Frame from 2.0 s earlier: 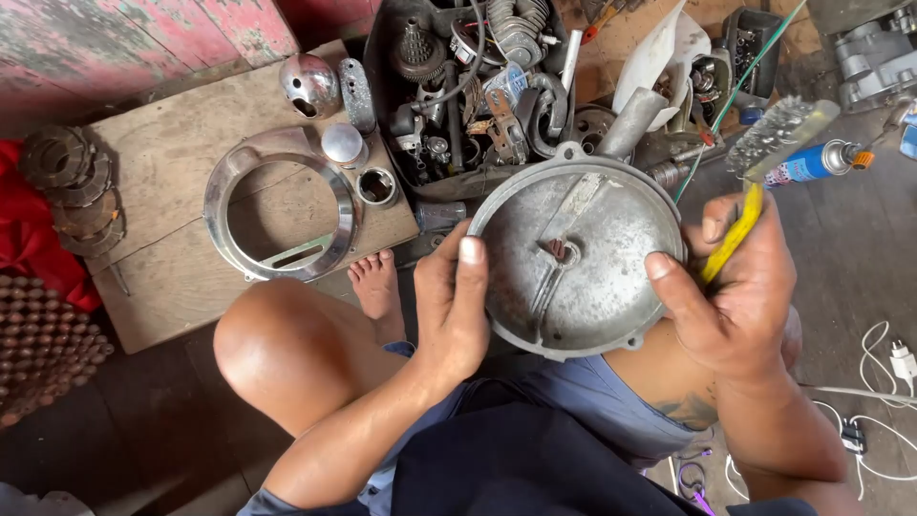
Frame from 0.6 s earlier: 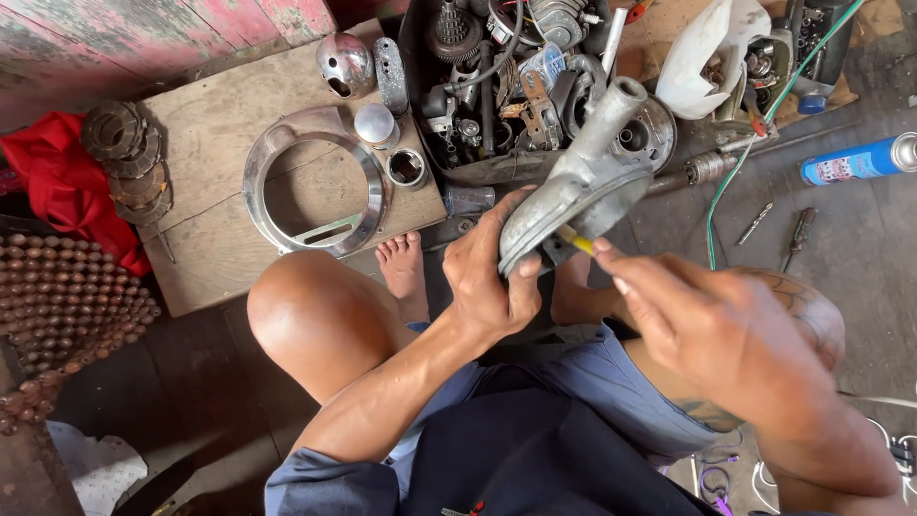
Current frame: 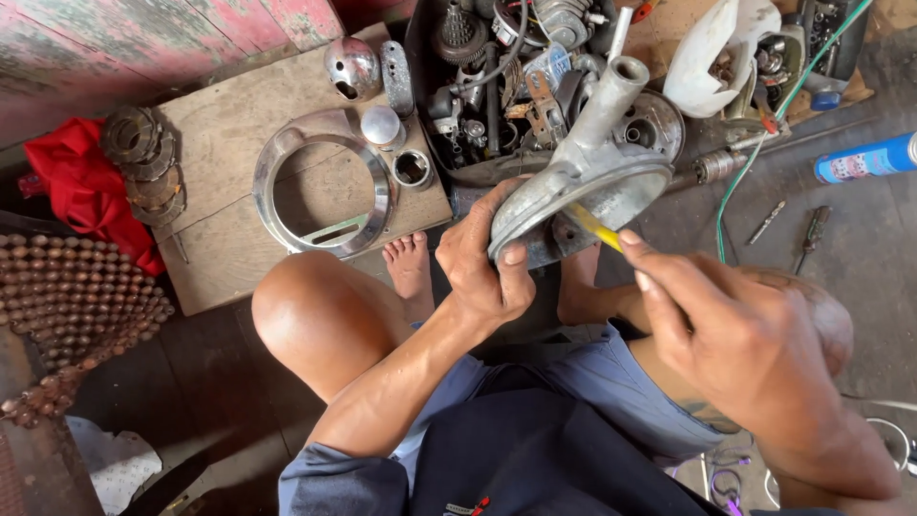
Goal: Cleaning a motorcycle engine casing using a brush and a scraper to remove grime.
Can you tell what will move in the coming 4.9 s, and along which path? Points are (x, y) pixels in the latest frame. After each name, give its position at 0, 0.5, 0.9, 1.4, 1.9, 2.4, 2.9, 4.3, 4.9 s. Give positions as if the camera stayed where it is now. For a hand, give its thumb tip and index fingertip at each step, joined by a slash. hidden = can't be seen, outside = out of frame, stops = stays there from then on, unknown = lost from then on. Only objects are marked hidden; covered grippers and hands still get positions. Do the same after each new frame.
round grey metal engine casing: (582, 201) (562, 197) (557, 202) (569, 195) (571, 178) (573, 208) (593, 206) (564, 219) (568, 229)
yellow-handled wire brush: (616, 241) (563, 270) (561, 279) (586, 264) (574, 261) (634, 243) (697, 177) (684, 289) (719, 272)
left hand: (512, 245)/(516, 183) (439, 226)/(494, 175) (424, 217)/(482, 167) (447, 211)/(506, 154) (461, 161)/(514, 134) (475, 163)/(525, 171) (501, 199)/(498, 126) (564, 253)/(557, 281) (569, 279)/(563, 282)
right hand: (650, 275)/(631, 254) (606, 307)/(573, 272) (581, 302)/(552, 277) (631, 293)/(596, 263) (590, 281)/(555, 249) (622, 288)/(645, 241) (655, 248)/(665, 212) (669, 292)/(688, 279) (720, 275)/(700, 237)

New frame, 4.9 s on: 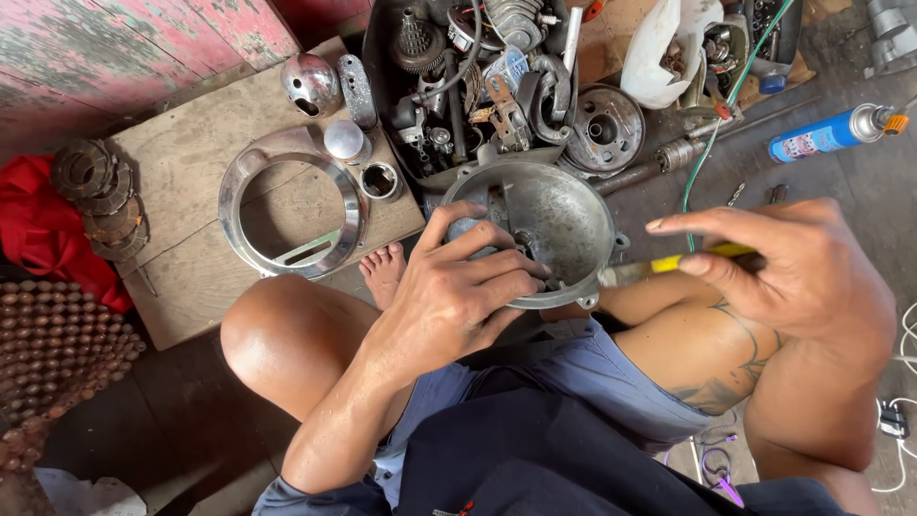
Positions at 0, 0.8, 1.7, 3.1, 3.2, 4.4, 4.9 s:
round grey metal engine casing: (530, 234) (521, 253) (527, 270) (520, 257) (516, 256) (517, 248) (506, 240)
yellow-handled wire brush: (681, 262) (678, 256) (660, 277) (694, 249) (688, 245) (691, 260) (675, 249)
left hand: (536, 283)/(531, 286) (536, 302)/(532, 289) (540, 314)/(538, 308) (535, 302)/(529, 289) (532, 302)/(524, 287) (541, 287)/(535, 282) (539, 279)/(527, 266)
right hand: (681, 266)/(660, 230) (631, 275)/(632, 274) (596, 300)/(610, 300) (623, 263)/(621, 263) (624, 257)/(628, 257) (613, 254)/(634, 277) (593, 246)/(615, 261)

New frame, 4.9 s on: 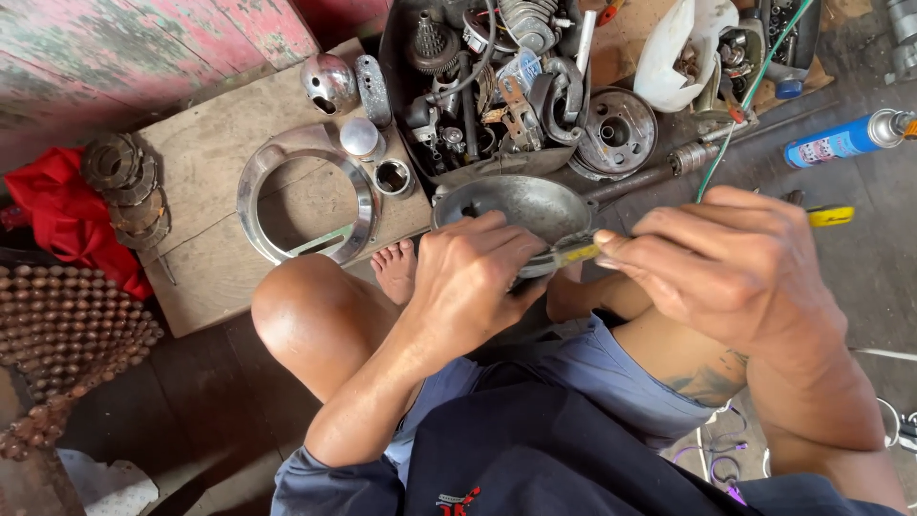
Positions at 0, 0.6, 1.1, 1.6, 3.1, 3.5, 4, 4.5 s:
round grey metal engine casing: (513, 229) (506, 225) (538, 250) (553, 251) (560, 262) (545, 245) (553, 249) (544, 242)
yellow-handled wire brush: (681, 238) (683, 226) (724, 230) (741, 244) (759, 245) (734, 254) (722, 260) (711, 253)
left hand: (545, 269)/(534, 255) (550, 265)/(524, 260) (571, 303)/(545, 289) (575, 309)/(543, 296) (568, 332)/(535, 319) (575, 304)/(545, 293) (586, 297)/(554, 293) (579, 290)/(551, 273)
right hand: (599, 234)/(620, 249) (603, 236)/(623, 242) (664, 262)/(656, 241) (676, 262)/(682, 256) (701, 271)/(711, 270) (667, 268)/(666, 268) (660, 269)/(652, 266) (639, 265)/(653, 268)

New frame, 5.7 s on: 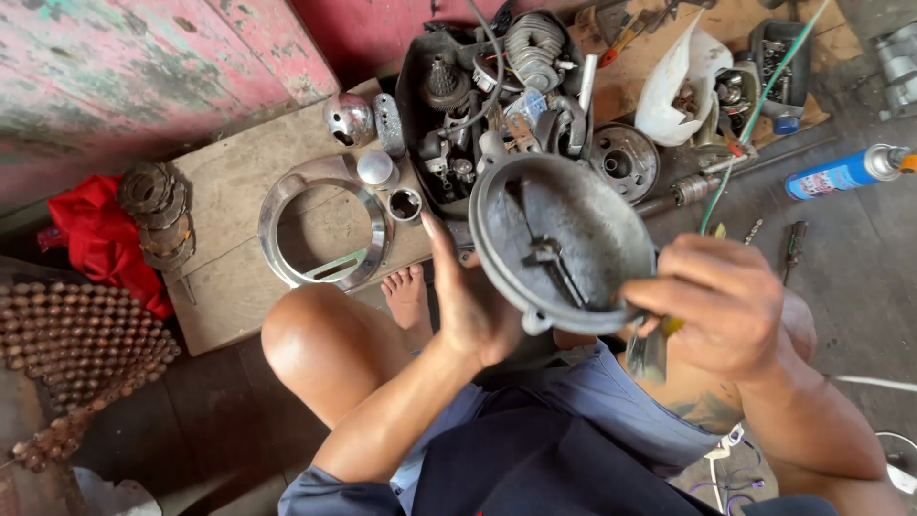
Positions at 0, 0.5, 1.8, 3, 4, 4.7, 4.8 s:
round grey metal engine casing: (562, 244) (496, 223) (483, 232) (526, 265) (560, 291) (549, 279) (552, 278)
yellow-handled wire brush: (662, 333) (644, 284) (599, 295) (615, 290) (651, 278) (658, 320) (660, 290)
left hand: (422, 225)/(544, 193) (419, 215)/(488, 181) (499, 248)/(424, 193) (540, 289)/(506, 197) (561, 285)/(584, 219) (548, 254)/(571, 224) (552, 253)/(575, 217)
right hand: (612, 326)/(631, 294) (633, 303)/(649, 238) (581, 289)/(577, 286) (604, 276)/(598, 273) (639, 270)/(628, 256) (603, 323)/(582, 313) (614, 280)/(604, 285)

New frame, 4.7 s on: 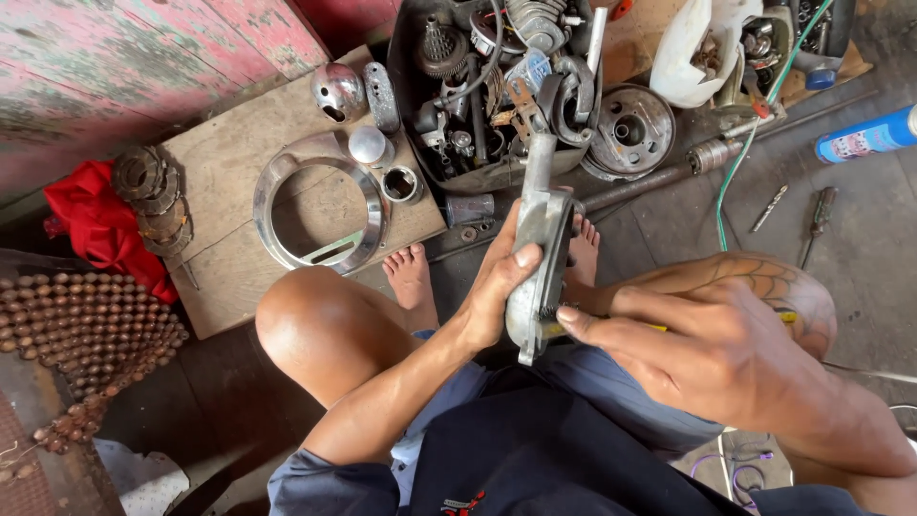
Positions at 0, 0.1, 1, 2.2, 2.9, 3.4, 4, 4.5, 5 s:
round grey metal engine casing: (539, 272) (542, 272) (536, 273) (528, 312) (527, 334) (543, 354) (547, 339) (543, 337) (533, 319)
yellow-handled wire brush: (652, 324) (656, 290) (638, 333) (627, 325) (619, 360) (649, 365) (661, 325) (656, 318) (644, 338)
left hand: (535, 248)/(565, 209) (539, 247)/(569, 202) (523, 238)/(552, 208) (522, 374)/(537, 217) (542, 423)/(524, 264) (549, 455)/(554, 306) (555, 436)/(563, 280) (554, 424)/(553, 274) (539, 401)/(541, 243)
right hand: (593, 325)/(570, 315) (606, 278)/(595, 284) (582, 340)/(556, 333) (596, 317)/(603, 316) (612, 362)/(601, 342) (630, 361)/(636, 360) (619, 322)/(652, 338) (622, 314)/(635, 317) (621, 337)/(622, 337)

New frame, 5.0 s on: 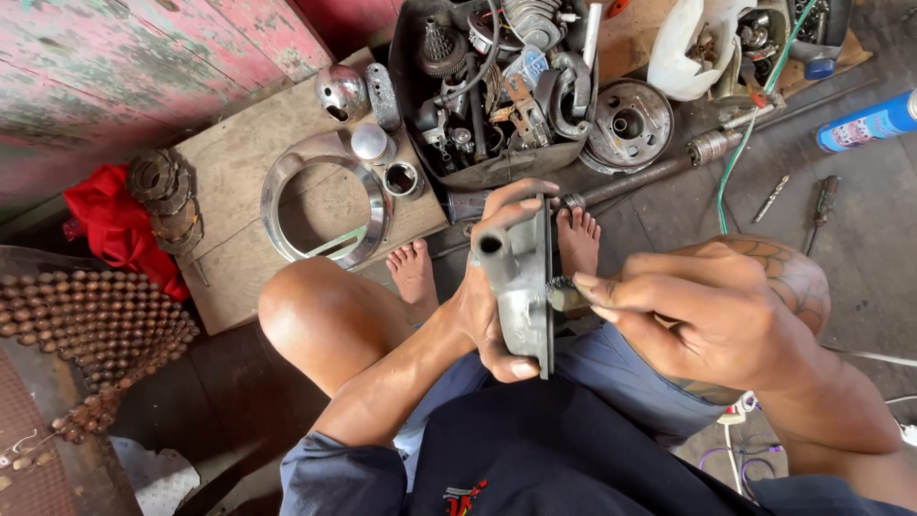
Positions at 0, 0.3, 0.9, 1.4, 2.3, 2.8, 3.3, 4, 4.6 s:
round grey metal engine casing: (524, 287) (520, 265) (525, 253) (526, 259) (521, 292) (558, 204) (538, 229) (516, 227) (519, 221)
yellow-handled wire brush: (630, 304) (625, 303) (620, 294) (610, 264) (611, 304) (654, 268) (590, 309) (631, 191) (619, 232)
left hand: (532, 366)/(530, 213) (521, 321)/(523, 184) (500, 242)/(528, 189) (512, 266)/(524, 189) (525, 342)/(522, 310) (562, 319)/(417, 115) (517, 247)/(539, 150) (497, 260)/(525, 143) (506, 219)/(517, 154)
right hand: (608, 303)/(610, 304) (592, 308)/(593, 308) (572, 294)/(555, 284) (581, 271)/(581, 265) (560, 367)/(580, 302) (594, 281)/(624, 274) (533, 338)/(564, 302) (599, 196)/(620, 189) (548, 274)/(580, 243)

